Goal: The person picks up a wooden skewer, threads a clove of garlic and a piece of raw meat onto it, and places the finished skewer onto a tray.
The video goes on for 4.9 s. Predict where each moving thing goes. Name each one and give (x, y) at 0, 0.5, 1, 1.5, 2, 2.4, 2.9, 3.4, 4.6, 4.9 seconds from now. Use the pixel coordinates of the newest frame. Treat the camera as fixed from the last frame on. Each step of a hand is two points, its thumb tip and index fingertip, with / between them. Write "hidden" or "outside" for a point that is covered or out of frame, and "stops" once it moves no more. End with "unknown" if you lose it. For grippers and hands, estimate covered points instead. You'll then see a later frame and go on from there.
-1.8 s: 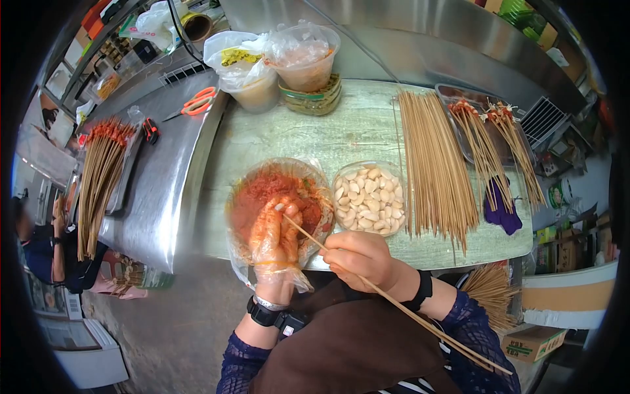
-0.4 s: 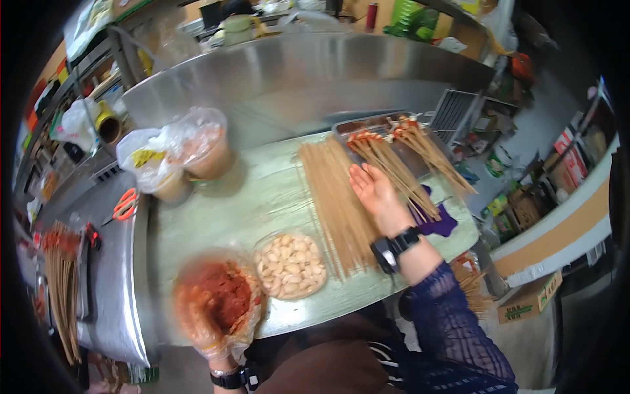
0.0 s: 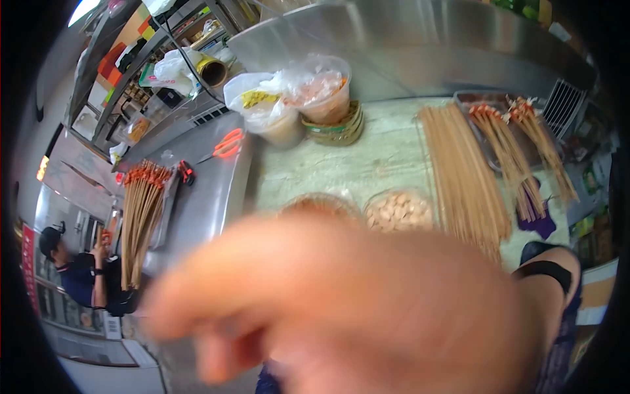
pair of wooden skewers: hidden hidden hidden hidden hidden hidden (475, 183) (479, 196) (506, 233) (522, 234)
piece of raw marinated meat: hidden hidden hidden hidden hidden hidden hidden (279, 250) (298, 257) (308, 253)
left hand: (293, 246)/(286, 228) (294, 249)/(289, 234) (297, 250)/(293, 235) (296, 250)/(292, 236) (296, 253)/(292, 238) (296, 254)/(293, 239) (295, 251)/(292, 236) (287, 258)/(284, 249) (291, 250)/(289, 243) (305, 250)/(308, 241)
right hand: (353, 301)/(279, 285) outside/(254, 388) outside outside (462, 157)/(460, 155) (463, 174)/(470, 178) (481, 150)/(479, 154) (428, 219)/(426, 213) (465, 218)/(449, 228) (482, 211)/(466, 217)

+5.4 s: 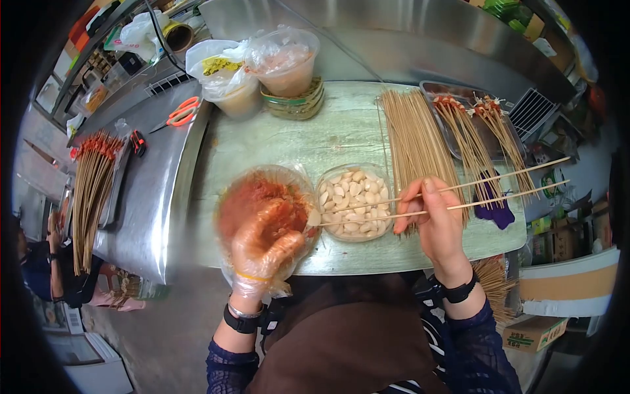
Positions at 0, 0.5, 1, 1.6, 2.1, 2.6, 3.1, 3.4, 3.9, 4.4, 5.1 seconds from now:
pair of wooden skewers: (445, 199) (459, 219) (414, 265) (408, 294) (394, 297) (375, 304) (367, 306) (359, 310) (356, 299) (477, 147) hidden
garlic clove: (314, 218) (289, 213) (271, 209) (269, 209) (268, 209) (263, 210) (257, 211) (253, 214) hidden hidden hidden
piece of raw marinated meat: (282, 217) (291, 223) (282, 212) (282, 212) (281, 210) (276, 211) (269, 214) (264, 217) (259, 222) (440, 83) hidden
left hand: (296, 236)/(283, 208) (305, 241)/(298, 224) (257, 216)/(266, 205) (260, 218)/(267, 206) (261, 218)/(268, 207) (256, 221)/(265, 209) (249, 223)/(253, 211) (246, 227)/(246, 212) (250, 230)/(244, 214) (242, 225)/(235, 206) (249, 225)/(246, 210)
right hand: (431, 180)/(408, 197) (362, 218)/(361, 233) (379, 248)/(366, 251) (352, 270)/(343, 264) (330, 272)/(329, 263) (323, 285)/(320, 270) (306, 278)/(305, 267) (301, 281)/(300, 271) (294, 266)/(293, 257) (481, 135)/(473, 125) (422, 155)/(429, 156)

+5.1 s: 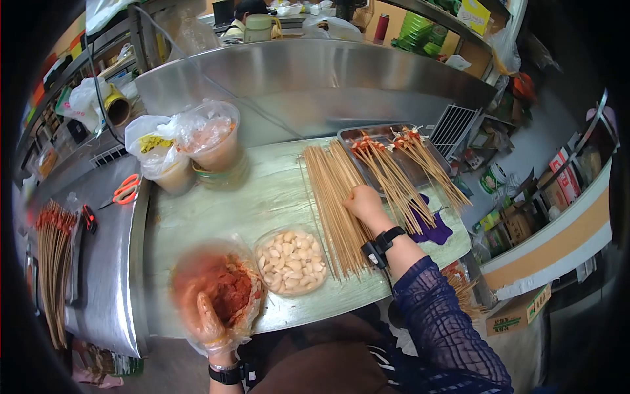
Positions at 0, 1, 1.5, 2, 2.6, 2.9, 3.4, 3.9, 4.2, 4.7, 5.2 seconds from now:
pair of wooden skewers: hidden (359, 178) (353, 232) (369, 258) (373, 263) (368, 267) (370, 272) (338, 256) (304, 248) (289, 235) (294, 231)
piece of raw marinated meat: hidden hidden hidden hidden (212, 293) (210, 293) (205, 293) (212, 291) (210, 291) (215, 287) (199, 290)
left hand: (201, 296)/(196, 283) (184, 298)/(179, 285) (221, 304)/(218, 296) (213, 292)/(209, 289) (226, 297)/(222, 295) (197, 288)/(201, 289) (216, 292)/(212, 284) (226, 294)/(214, 277) (226, 300)/(209, 272) (224, 300)/(211, 278) (209, 301)/(196, 277)
right hand: (346, 202)/(353, 201) (357, 176)/(354, 181) (312, 254)/(310, 252) (320, 259)/(318, 261) (320, 265)/(318, 265) (317, 266)/(316, 270) (318, 270)/(316, 273) (327, 243)/(310, 253) (289, 238)/(274, 252) (279, 221)/(264, 237) (273, 222)/(260, 235)

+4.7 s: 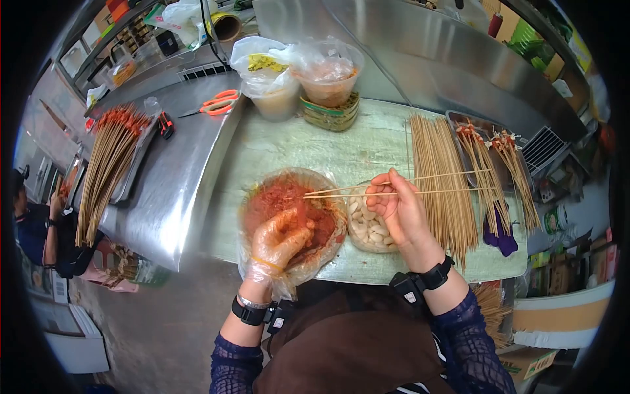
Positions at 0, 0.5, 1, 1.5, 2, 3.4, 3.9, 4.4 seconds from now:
pair of wooden skewers: (402, 187) (409, 184) (457, 185) (403, 187) (404, 195) (480, 215) (464, 230) (441, 212)
piece of raw marinated meat: (300, 219) (285, 216) (276, 212) (293, 213) hidden (310, 224) (317, 227) (318, 228)
left hand: (306, 235)/(299, 208) (293, 230)/(285, 202) (273, 220)/(275, 212) (289, 224)/(295, 213) (265, 207)/(276, 201) (302, 223)/(303, 214) (311, 225)/(310, 217) (306, 217)/(323, 214)
right hand: (396, 170)/(376, 182) (391, 169)/(372, 179) (401, 176)/(386, 187) (382, 178)/(365, 194) (383, 186)/(369, 202) (471, 196)/(450, 204) (411, 210)/(402, 216) (450, 198)/(432, 204)

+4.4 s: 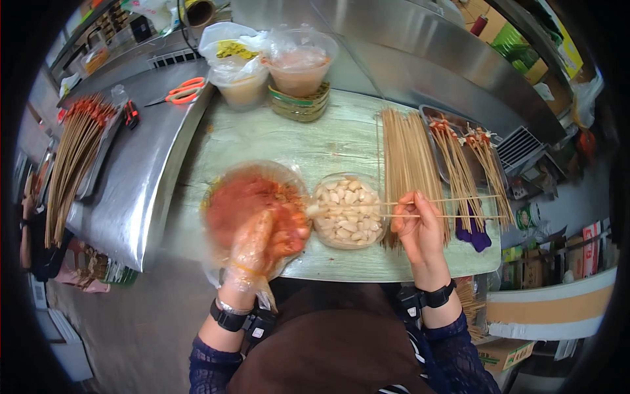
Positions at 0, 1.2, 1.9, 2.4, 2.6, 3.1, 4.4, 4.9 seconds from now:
pair of wooden skewers: (413, 209) (401, 277) (378, 290) (372, 303) (363, 306) (338, 307) hidden hidden
garlic clove: (312, 211) (260, 210) (262, 210) (258, 211) (255, 210) (250, 210) hidden hidden
piece of raw marinated meat: (282, 225) (273, 214) (273, 213) (270, 213) (267, 213) (261, 214) hidden hidden
left hand: (268, 213)/(287, 209) (252, 218)/(258, 204) (250, 219)/(255, 208) (247, 220)/(253, 210) (244, 218)/(248, 208) (239, 219)/(240, 207) (239, 216)/(236, 198) (241, 217)/(239, 200)
right hand: (423, 193)/(403, 200) (385, 259)/(363, 258) (349, 270)/(337, 265) (323, 275)/(317, 266) (312, 273)/(305, 264) (283, 262)/(275, 253) (411, 180)/(417, 181) (429, 172)/(426, 175)

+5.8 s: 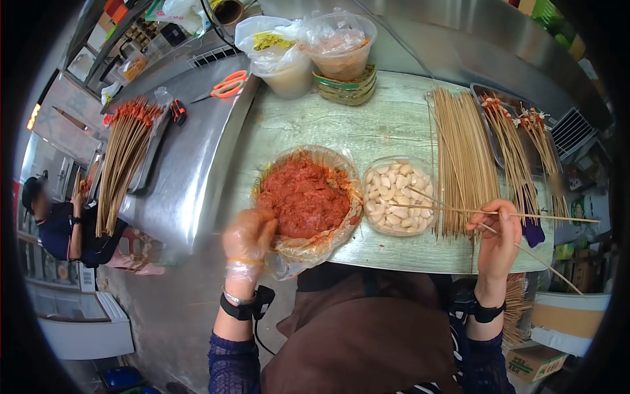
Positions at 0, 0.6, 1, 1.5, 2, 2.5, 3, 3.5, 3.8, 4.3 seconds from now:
pair of wooden skewers: (490, 221) (484, 228) (483, 230) (483, 229) (482, 233) (490, 229) (499, 234) (480, 205) (433, 199) (451, 209)
garlic clove: hidden hidden hidden hidden hidden hidden hidden (374, 193) (331, 225) hidden
piece of raw marinated meat: hidden hidden (278, 219) (280, 203) (287, 205) (296, 197) (322, 202) (323, 206) (340, 218) (327, 217)
left hand: (272, 221)/(270, 217) (290, 226)/(282, 226) (283, 224)/(282, 224) (279, 206)/(279, 198) (286, 211)/(285, 199) (293, 209)/(296, 203) (310, 203)/(309, 192) (309, 202)/(316, 193) (320, 210)/(338, 204) (311, 209)/(319, 201)
right hand: (506, 208)/(489, 207) (496, 215)/(477, 216) (492, 217)/(474, 216) (490, 216)/(471, 216) (486, 219)/(467, 219) (486, 216)/(467, 213) (460, 203)/(444, 206) (484, 187)/(462, 192) (444, 185)/(426, 193) (465, 192)/(441, 198)

